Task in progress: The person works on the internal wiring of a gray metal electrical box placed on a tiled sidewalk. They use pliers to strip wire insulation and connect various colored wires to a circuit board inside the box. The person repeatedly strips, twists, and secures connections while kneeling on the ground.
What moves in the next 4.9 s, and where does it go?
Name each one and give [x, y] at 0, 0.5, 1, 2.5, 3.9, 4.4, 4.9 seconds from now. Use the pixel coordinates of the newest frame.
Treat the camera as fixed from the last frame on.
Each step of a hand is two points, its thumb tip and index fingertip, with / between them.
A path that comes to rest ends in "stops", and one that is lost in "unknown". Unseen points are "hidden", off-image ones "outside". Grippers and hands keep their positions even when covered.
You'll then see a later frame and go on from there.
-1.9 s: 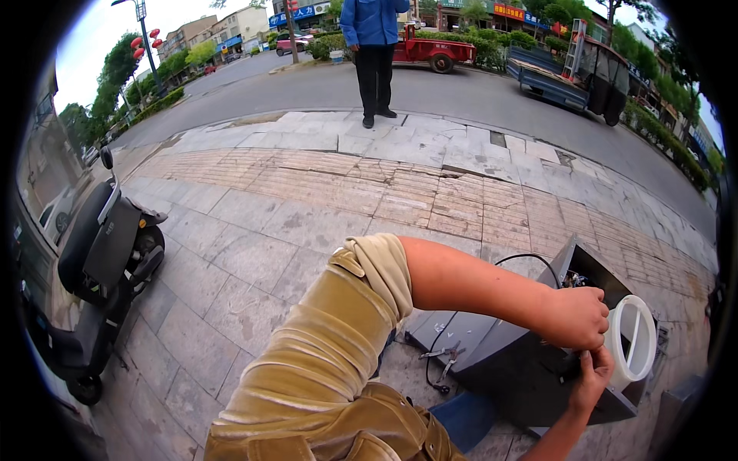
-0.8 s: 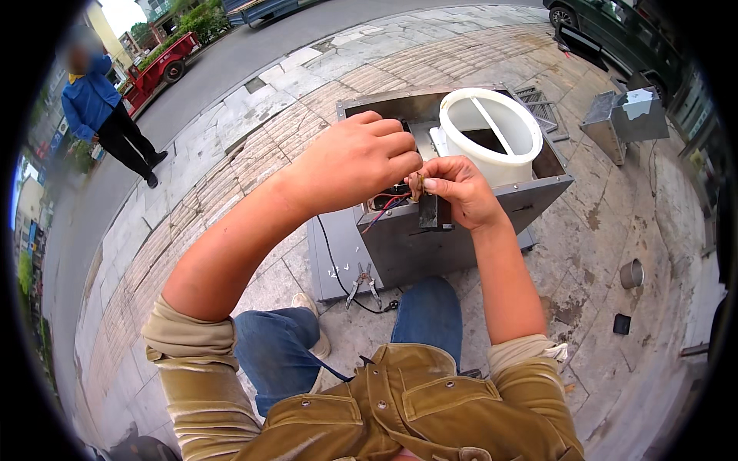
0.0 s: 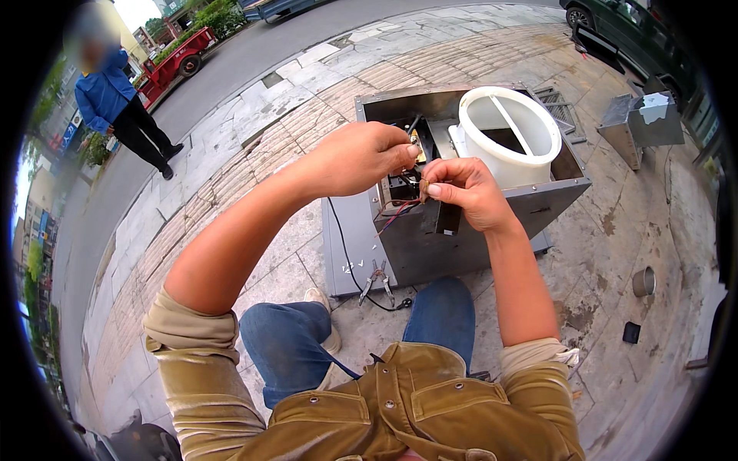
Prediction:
black box capacitor: [445, 217] [441, 220] [440, 219] [434, 216] [427, 174] [419, 171] [410, 176]
white crimp cap: hidden hidden [410, 171] hidden [436, 128] [427, 118] [414, 134]
left hand: [417, 154]/[403, 163] [406, 180]/[399, 181] [405, 166]/[402, 161] [378, 153]/[388, 145] [426, 143]/[427, 144] [416, 138]/[422, 137] [410, 153]/[421, 157]
right hand: [428, 190]/[423, 186] [420, 192]/[416, 189] [431, 187]/[426, 185] [426, 189]/[425, 188] [432, 139]/[430, 126] [495, 171]/[495, 163] [375, 300]/[401, 290]

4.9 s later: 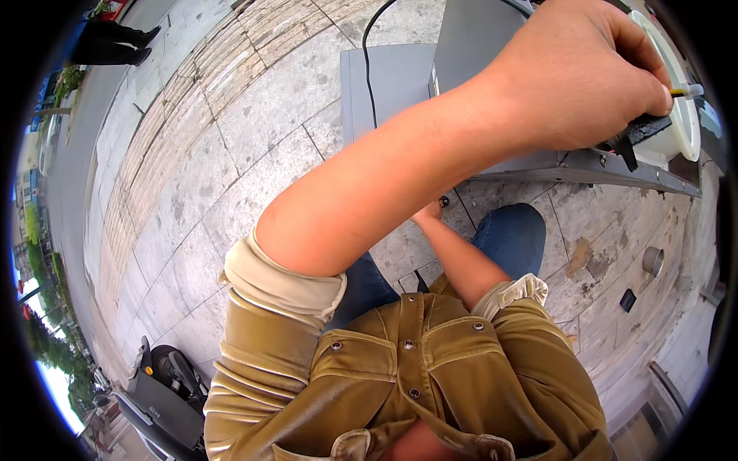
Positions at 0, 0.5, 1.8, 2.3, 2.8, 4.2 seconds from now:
wire stripper pliers: [412, 161] [409, 153] [670, 147] [671, 153] [653, 136] hidden
black box capacitor: [643, 129] hidden [609, 162] [612, 164] [623, 164] [622, 145]
left hand: [677, 107]/[674, 118] [637, 83]/[642, 94] [658, 155]/[642, 137] [662, 154]/[641, 135] [658, 156]/[647, 148] [650, 143]/[639, 125]
right hand: [397, 196]/[429, 185] [394, 189]/[418, 181] [668, 215]/[650, 195] [667, 217]/[650, 196] [649, 205]/[641, 165] unknown

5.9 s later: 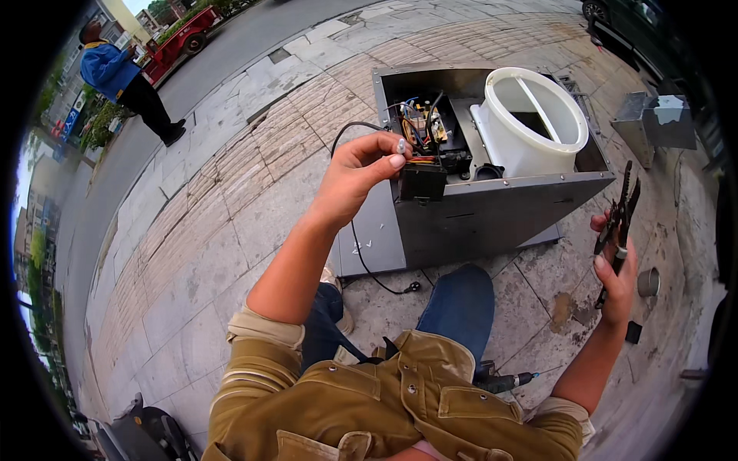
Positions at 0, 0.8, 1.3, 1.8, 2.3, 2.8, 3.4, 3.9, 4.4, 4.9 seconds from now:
wire stripper pliers: [618, 225] [509, 174] [494, 176] [467, 169] [467, 169] [502, 158] [534, 148] [501, 201] [515, 177] [593, 177]
white crimp cap: [401, 145] [412, 161] stops
left hand: [403, 158]/[408, 156] [369, 165]/[372, 143] [342, 154]/[345, 140] [328, 152]/[330, 140] [324, 156]/[327, 145] [321, 152]/[328, 142] [309, 149]/[314, 139] [446, 268]/[449, 210] [472, 225]/[482, 194] [367, 95]/[365, 96]
right hand: [600, 265]/[609, 219] [536, 216]/[544, 158] [520, 194]/[534, 169] [490, 153]/[483, 139] [477, 168]/[468, 155] [512, 178]/[512, 166] [562, 161]/[548, 141] [533, 246]/[527, 184] [526, 291]/[485, 170] [565, 234]/[555, 163]

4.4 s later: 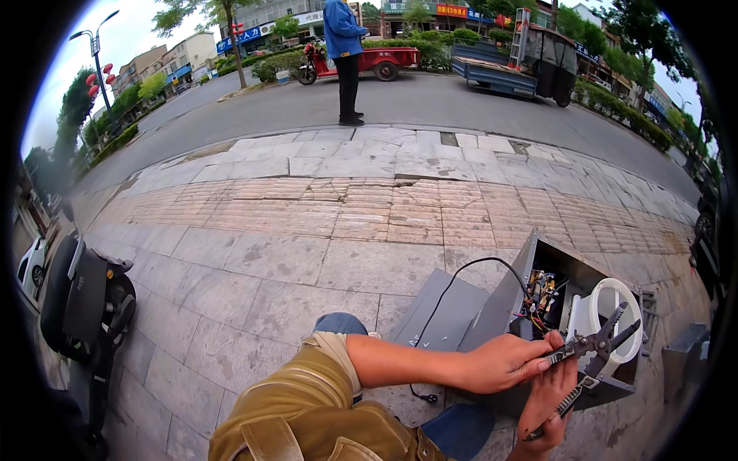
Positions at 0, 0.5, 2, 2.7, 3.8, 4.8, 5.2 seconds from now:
wire stripper pliers: [590, 348] [620, 366] [577, 391] [559, 372] [570, 363] [560, 367] [556, 371]
thin black wire: hidden hidden [579, 309] hidden [574, 332] [571, 336] [569, 340]
left hand: [545, 367]/[557, 353] [533, 254]/[529, 252] [570, 313]/[571, 315] [573, 334]/[572, 333] [568, 334]/[564, 334] [564, 336]/[560, 335] [561, 350]/[554, 338]
right hand: [556, 412]/[567, 340] [586, 398]/[605, 355] [540, 420]/[553, 388] [554, 386]/[555, 366] [551, 382]/[548, 367] [529, 381]/[549, 372] [524, 381]/[548, 375]

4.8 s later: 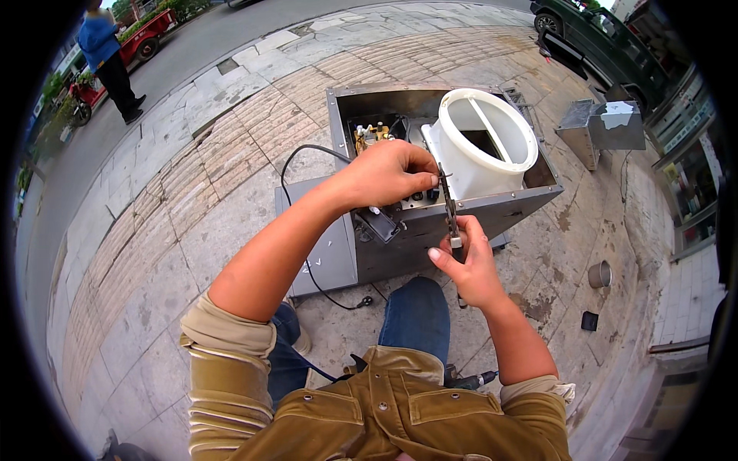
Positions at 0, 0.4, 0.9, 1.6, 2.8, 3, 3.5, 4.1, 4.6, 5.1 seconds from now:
wire stripper pliers: [453, 224] [449, 229] [447, 240] [470, 240] [437, 224] [438, 225] [434, 239] [499, 277] [526, 232] [530, 146]
thin black wire: [443, 176] [444, 183] [443, 192] hidden hidden hidden hidden hidden hidden hidden
blue wire: hidden hidden hidden [427, 169] hidden hidden [424, 189] hidden hidden hidden
left hand: [434, 183]/[429, 182] [441, 200]/[423, 191] [444, 211]/[424, 196] [423, 168]/[426, 164] [422, 186]/[419, 181] [424, 188]/[421, 182] [432, 203]/[417, 190] [350, 123]/[347, 92] [347, 228]/[350, 202] [280, 223]/[283, 204]
right hand: [429, 252]/[447, 225] [425, 254]/[448, 228] [422, 259]/[450, 235] [466, 271]/[444, 238] [412, 257]/[425, 232] [411, 256]/[428, 232] [411, 254]/[436, 229] [477, 289]/[482, 271] [504, 270]/[508, 208] [502, 160]/[518, 120]

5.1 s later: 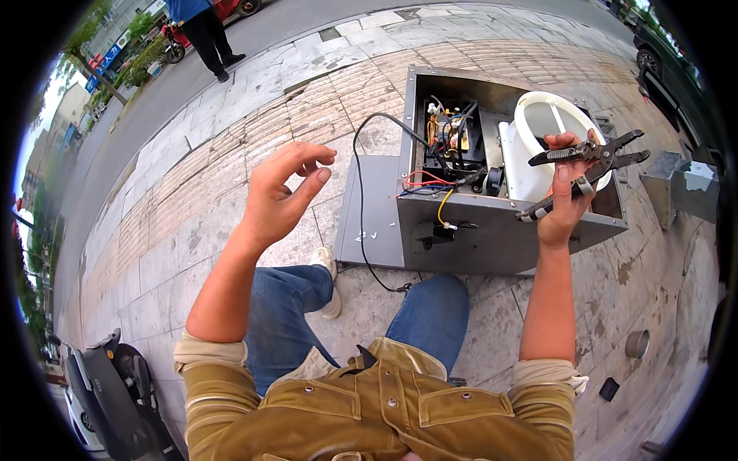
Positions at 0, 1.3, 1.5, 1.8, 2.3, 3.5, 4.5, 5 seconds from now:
wire stripper pliers: [597, 159] [620, 197] [619, 199] [616, 193] [602, 127] [467, 108] stops
red wire with white cap: hidden [465, 152] [466, 157] [460, 132] [455, 119] [453, 93] stops
left hand: [326, 171]/[334, 155] [443, 155]/[448, 156] [441, 161]/[448, 159] [446, 135]/[449, 136] [445, 110]/[464, 108] [451, 89]/[452, 88] stops
right hand: [564, 166]/[590, 130] [627, 199]/[621, 179] [627, 196]/[620, 178] [622, 196]/[614, 171] [587, 137]/[593, 116] [473, 129]/[487, 106] [469, 132]/[481, 104] [464, 133]/[482, 100]

